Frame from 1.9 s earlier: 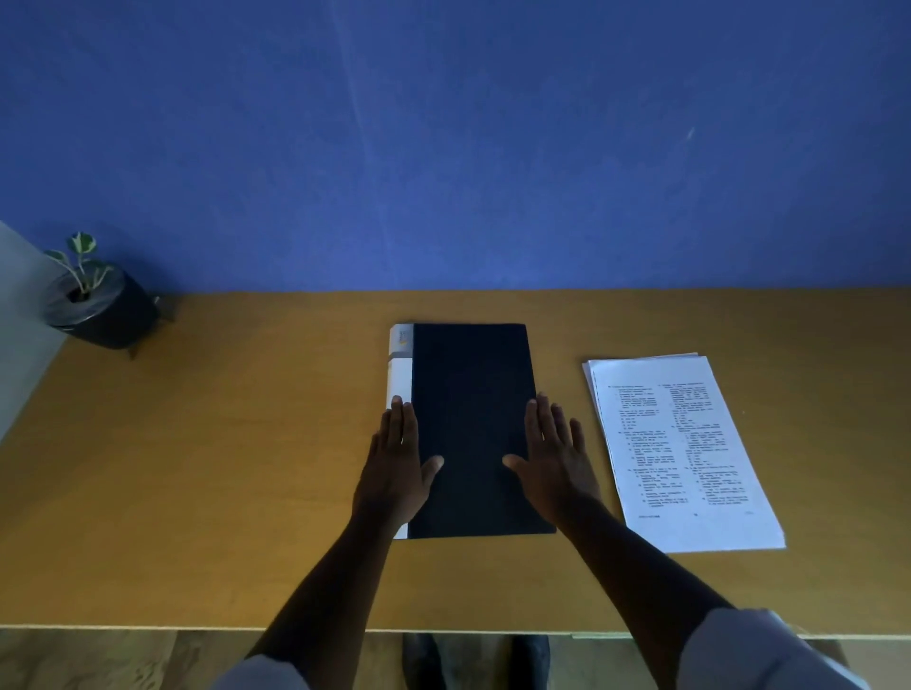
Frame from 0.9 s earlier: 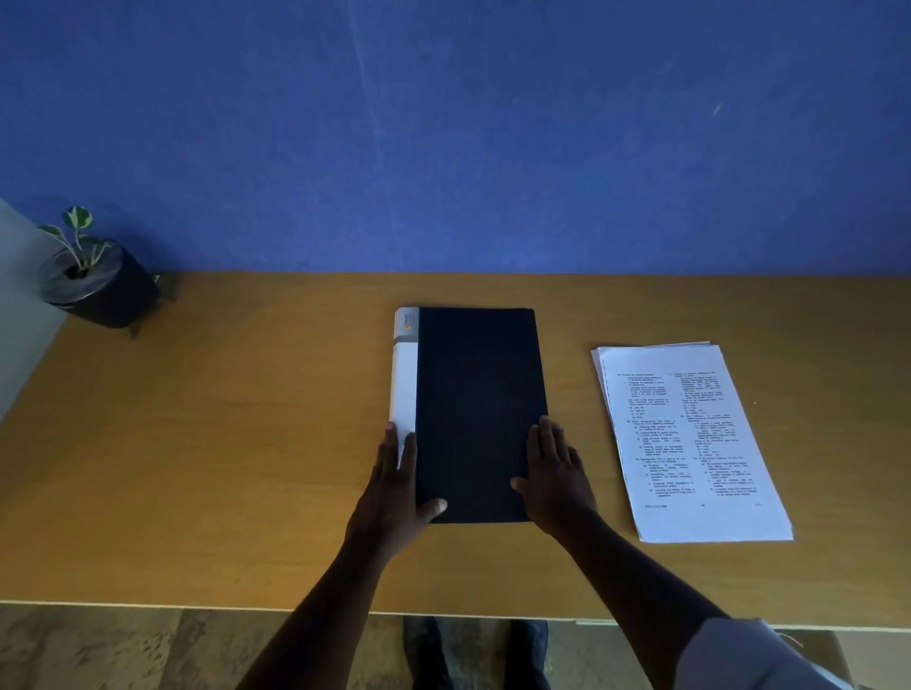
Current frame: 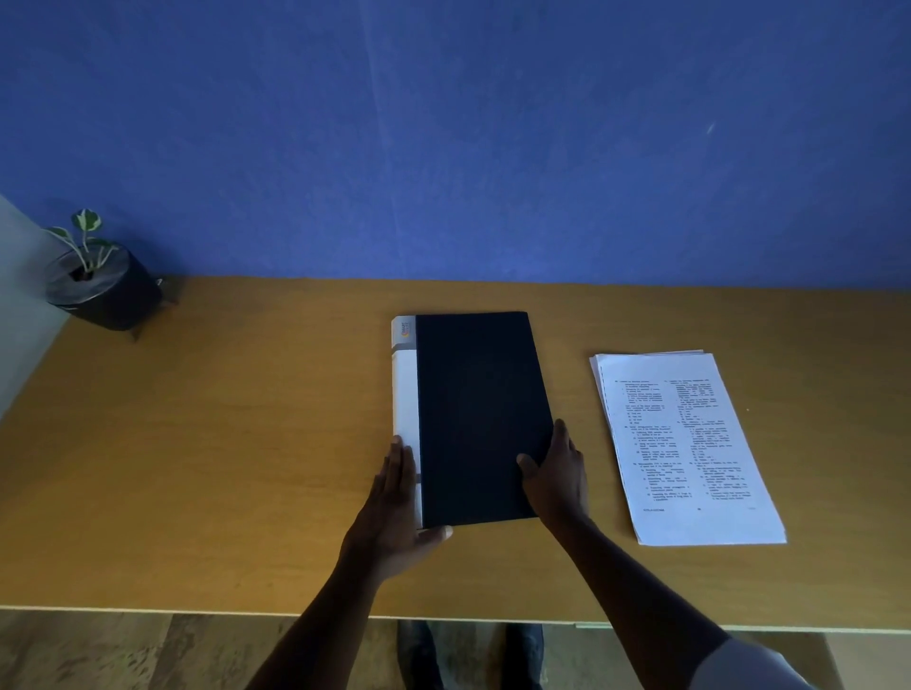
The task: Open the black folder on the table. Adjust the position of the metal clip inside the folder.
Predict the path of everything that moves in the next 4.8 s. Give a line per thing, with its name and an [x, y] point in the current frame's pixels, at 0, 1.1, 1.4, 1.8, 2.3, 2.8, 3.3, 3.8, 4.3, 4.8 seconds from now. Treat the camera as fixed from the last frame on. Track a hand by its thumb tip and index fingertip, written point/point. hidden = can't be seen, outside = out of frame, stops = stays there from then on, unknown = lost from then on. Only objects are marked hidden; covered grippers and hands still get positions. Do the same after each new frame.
black folder: [474, 417] [446, 422] [439, 423] [402, 426] [376, 421] [385, 421] [391, 419] stops
left hand: [454, 527]/[404, 445] [443, 340]/[440, 292] [390, 346]/[401, 312] [294, 356]/[306, 316] [207, 401]/[206, 347] [234, 419]/[219, 386] [261, 427]/[236, 409] [330, 431]/[323, 407] [404, 435]/[389, 401] [411, 430]/[391, 398]
right hand: [522, 458]/[544, 429] [433, 398]/[433, 368] [385, 397]/[377, 358] [363, 413]/[380, 370] [445, 456]/[473, 410] [451, 471]/[480, 422] [454, 457]/[481, 416] [461, 440]/[491, 398] stops

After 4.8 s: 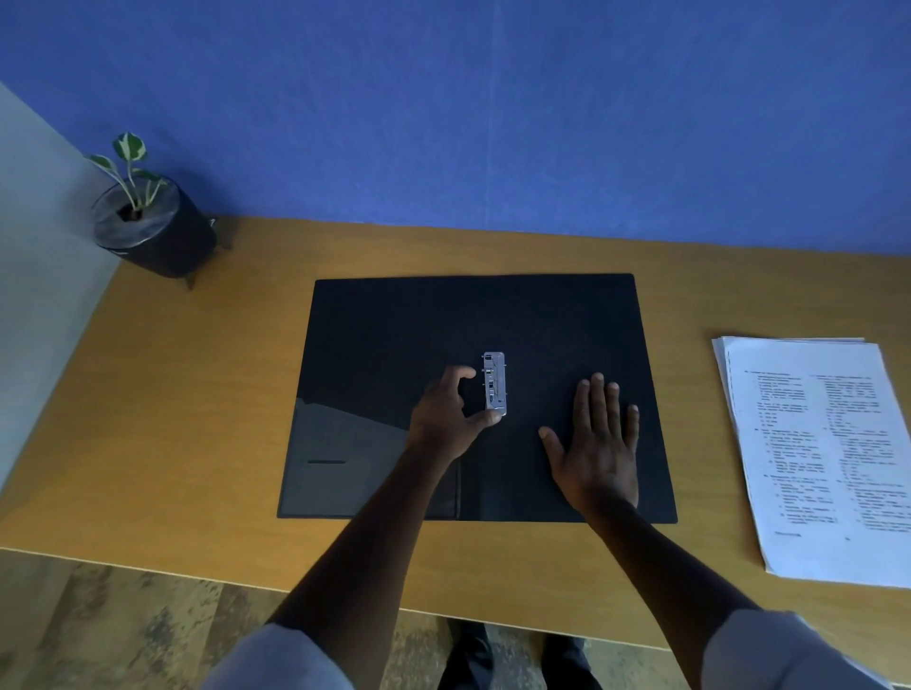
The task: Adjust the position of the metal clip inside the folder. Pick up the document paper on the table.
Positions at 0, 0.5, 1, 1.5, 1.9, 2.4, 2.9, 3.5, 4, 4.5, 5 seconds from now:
left hand: [497, 414]/[472, 374] [503, 413]/[472, 372] [493, 389]/[488, 381] [482, 337]/[482, 339] [478, 354]/[482, 318] [473, 366]/[486, 314] [477, 368]/[495, 312] [506, 353]/[497, 287] [641, 401]/[625, 337] [728, 444]/[708, 387] [760, 439]/[742, 423]
right hand: [547, 424]/[592, 385] [548, 425]/[591, 385] [548, 425]/[591, 384] [548, 425]/[590, 386] [549, 424]/[591, 385] [550, 425]/[592, 386] [551, 431]/[595, 395] [561, 436]/[601, 392] [681, 448]/[727, 403] [797, 458]/[846, 418] [866, 466]/outside

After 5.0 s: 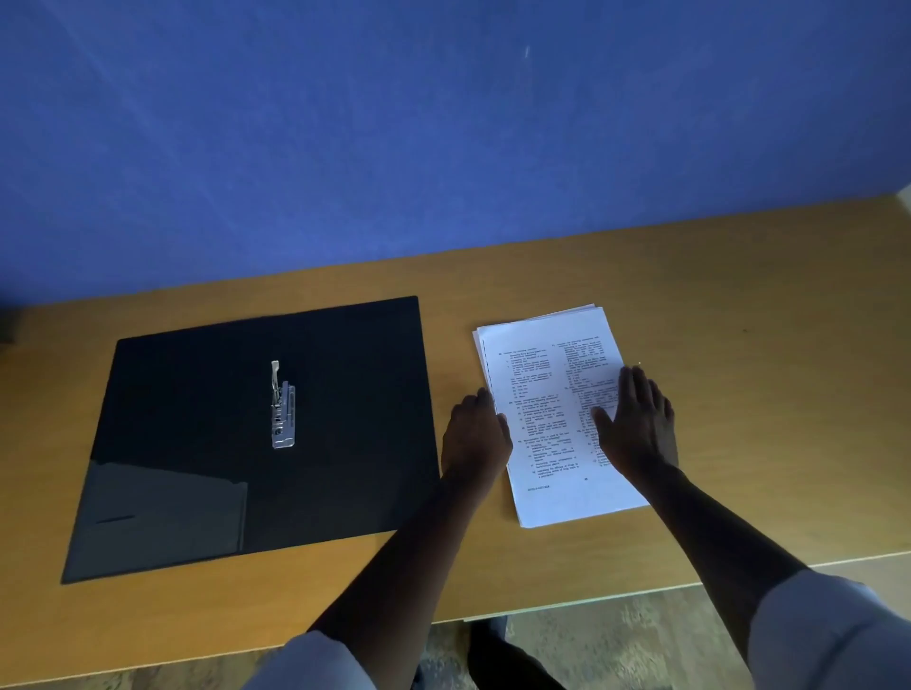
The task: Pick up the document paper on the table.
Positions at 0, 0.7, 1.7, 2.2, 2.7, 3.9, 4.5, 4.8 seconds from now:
stack of printed papers: [564, 413] [564, 413] [565, 414] [562, 414] [557, 401] [421, 349] stops
left hand: [497, 412]/[489, 400] [498, 409]/[502, 414] [520, 403]/[516, 403] [510, 405]/[518, 399] [491, 388]/[500, 382] [339, 373]/[342, 357] [326, 383]/[330, 378] [321, 382]/[326, 380]
right hand: [597, 412]/[628, 372] [603, 411]/[629, 388] [604, 410]/[631, 386] [602, 410]/[629, 386] [591, 393]/[610, 376] [486, 364]/[487, 341] [493, 364]/[485, 344] [494, 362]/[487, 342]

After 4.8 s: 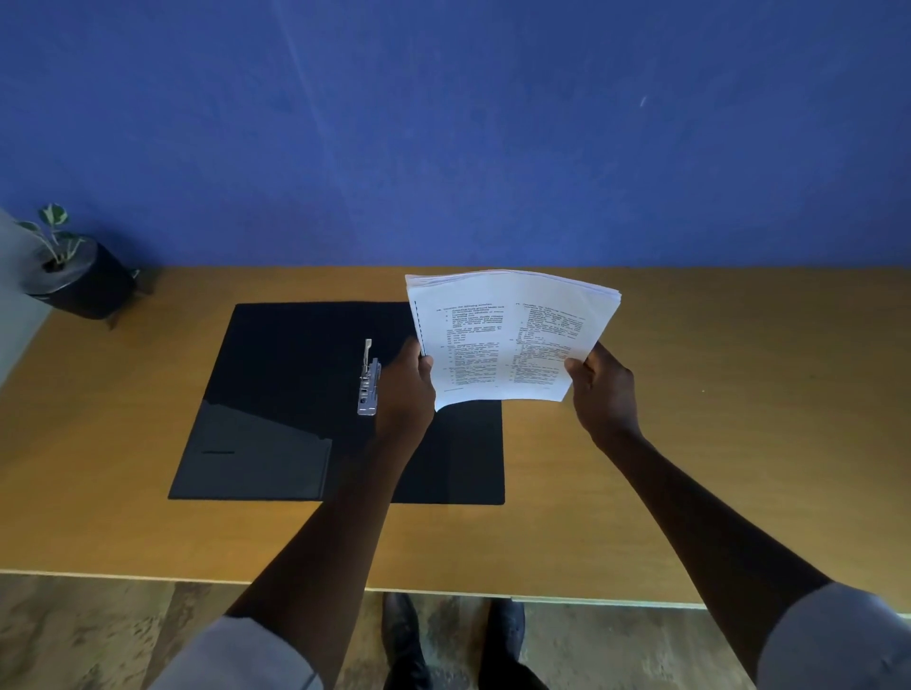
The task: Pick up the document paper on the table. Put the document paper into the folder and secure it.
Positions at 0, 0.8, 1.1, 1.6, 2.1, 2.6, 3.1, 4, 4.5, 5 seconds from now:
stack of printed papers: [507, 339] [497, 340] [478, 350] [455, 387] [446, 389] [430, 390] stops
left hand: [421, 356]/[425, 355] [415, 366]/[418, 377] [400, 372]/[400, 383] [385, 396]/[386, 394] [375, 411]/[379, 403] [360, 412]/[362, 405] [356, 410]/[360, 406] [351, 410]/[362, 411] [349, 413]/[361, 411] [364, 445]/[361, 417]
right hand: [574, 362]/[569, 344] [567, 359]/[564, 352] [542, 365]/[542, 361] [511, 394]/[513, 392] [500, 394]/[500, 391] [484, 391]/[485, 389] [484, 396]/[488, 390] [498, 394]/[493, 379] [496, 392]/[488, 377] [476, 454]/[483, 413]

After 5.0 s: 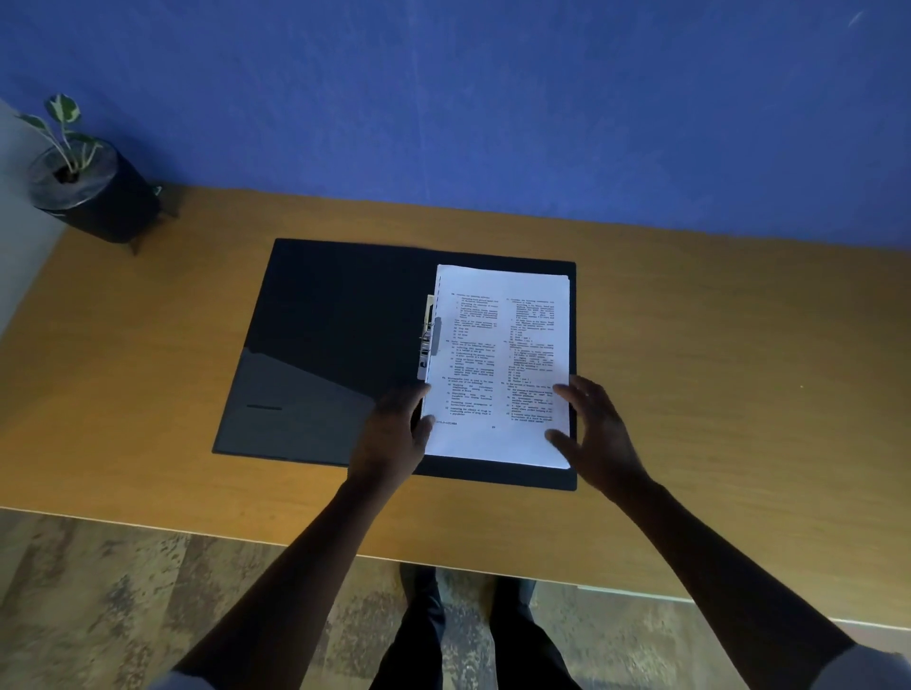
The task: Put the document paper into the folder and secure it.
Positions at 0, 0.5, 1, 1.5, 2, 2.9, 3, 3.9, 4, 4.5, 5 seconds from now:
left hand: [431, 417]/[426, 384] [432, 460]/[434, 413] [433, 459]/[432, 412] [434, 460]/[433, 409] [434, 457]/[432, 406] [434, 456]/[429, 407] [434, 456]/[429, 406] [436, 458]/[428, 405] stops
right hand: [551, 436]/[560, 391] [547, 473]/[547, 421] [548, 471]/[547, 421] [547, 422]/[561, 374] [509, 306]/[520, 263] [494, 306]/[501, 269] [495, 306]/[501, 269] [498, 295]/[510, 249] [514, 294]/[529, 252] [583, 372]/[579, 359] [576, 372]/[574, 359]

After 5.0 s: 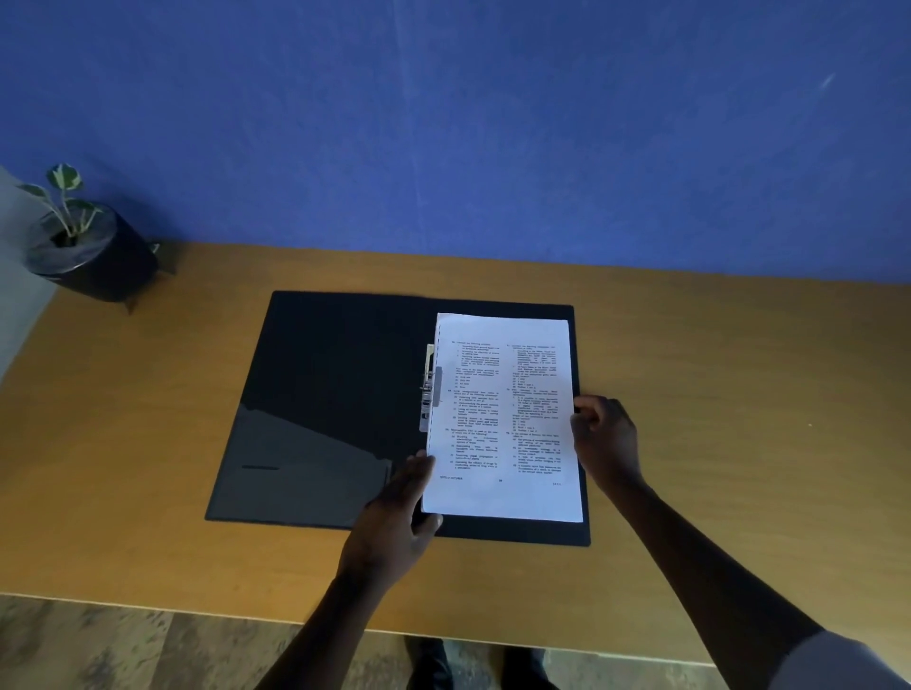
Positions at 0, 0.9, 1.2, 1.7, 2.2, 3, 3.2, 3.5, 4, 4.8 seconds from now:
left hand: [441, 517]/[430, 452] [415, 397]/[411, 360] [411, 369]/[414, 334] [407, 348]/[425, 346] [414, 373]/[421, 375] [436, 411]/[401, 418] [438, 418]/[398, 424] [437, 418]/[394, 427] [435, 416]/[396, 429] [385, 454]/[340, 423]
right hand: [581, 418]/[577, 405] [473, 414]/[503, 369] stops

